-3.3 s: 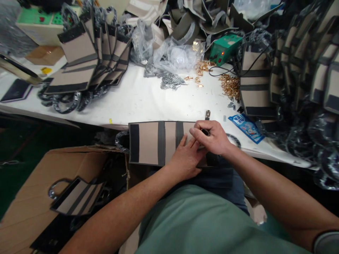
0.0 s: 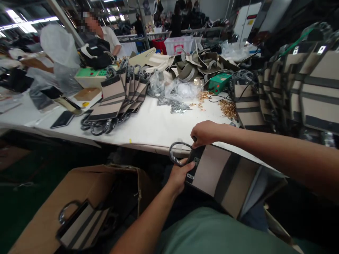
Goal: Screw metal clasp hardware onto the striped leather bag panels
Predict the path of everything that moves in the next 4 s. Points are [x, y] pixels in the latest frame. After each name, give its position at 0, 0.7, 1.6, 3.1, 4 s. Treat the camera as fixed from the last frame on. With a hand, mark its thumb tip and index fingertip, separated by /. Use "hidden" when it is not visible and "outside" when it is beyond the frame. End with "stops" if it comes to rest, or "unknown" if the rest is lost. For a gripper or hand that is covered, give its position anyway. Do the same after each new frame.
striped beige and black bag panel with handles: [233, 178] [237, 164] [234, 158] [236, 169] [239, 166]
hand tool with tape-wrapped handle: [252, 148] [212, 137] [188, 147] [217, 138] [218, 133]
left hand: [196, 163]/[197, 161] [198, 157]/[198, 159] [197, 153]/[196, 156] [196, 156]/[196, 159] [187, 155]/[186, 144]
right hand: [195, 148]/[198, 142] [208, 120]/[211, 132] [181, 142]/[190, 149] [205, 130]/[208, 140] [203, 142]/[200, 141]

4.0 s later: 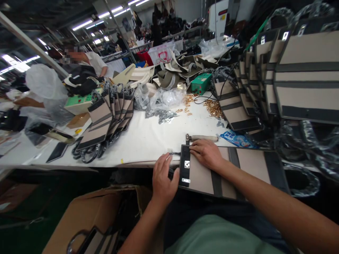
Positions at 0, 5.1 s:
right hand: [191, 152]/[189, 150] [187, 202]/[186, 203]

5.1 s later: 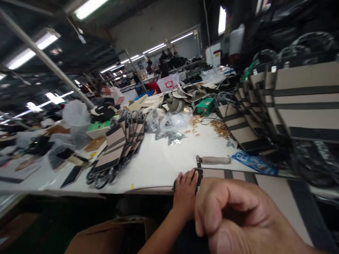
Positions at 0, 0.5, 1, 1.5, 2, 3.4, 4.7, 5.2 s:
right hand: [211, 226]/[209, 232] [232, 165]/[230, 162] [232, 166]/[237, 171] [231, 157]/[227, 156] [234, 160]/[229, 158] [203, 174]/[202, 174] stops

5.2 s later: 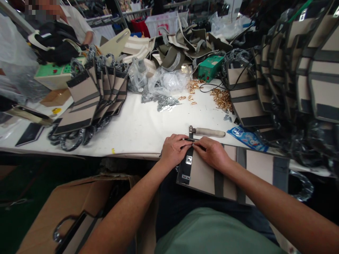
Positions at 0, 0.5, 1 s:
right hand: [195, 146]/[193, 147] [196, 146]/[193, 149] [198, 133]/[197, 129]

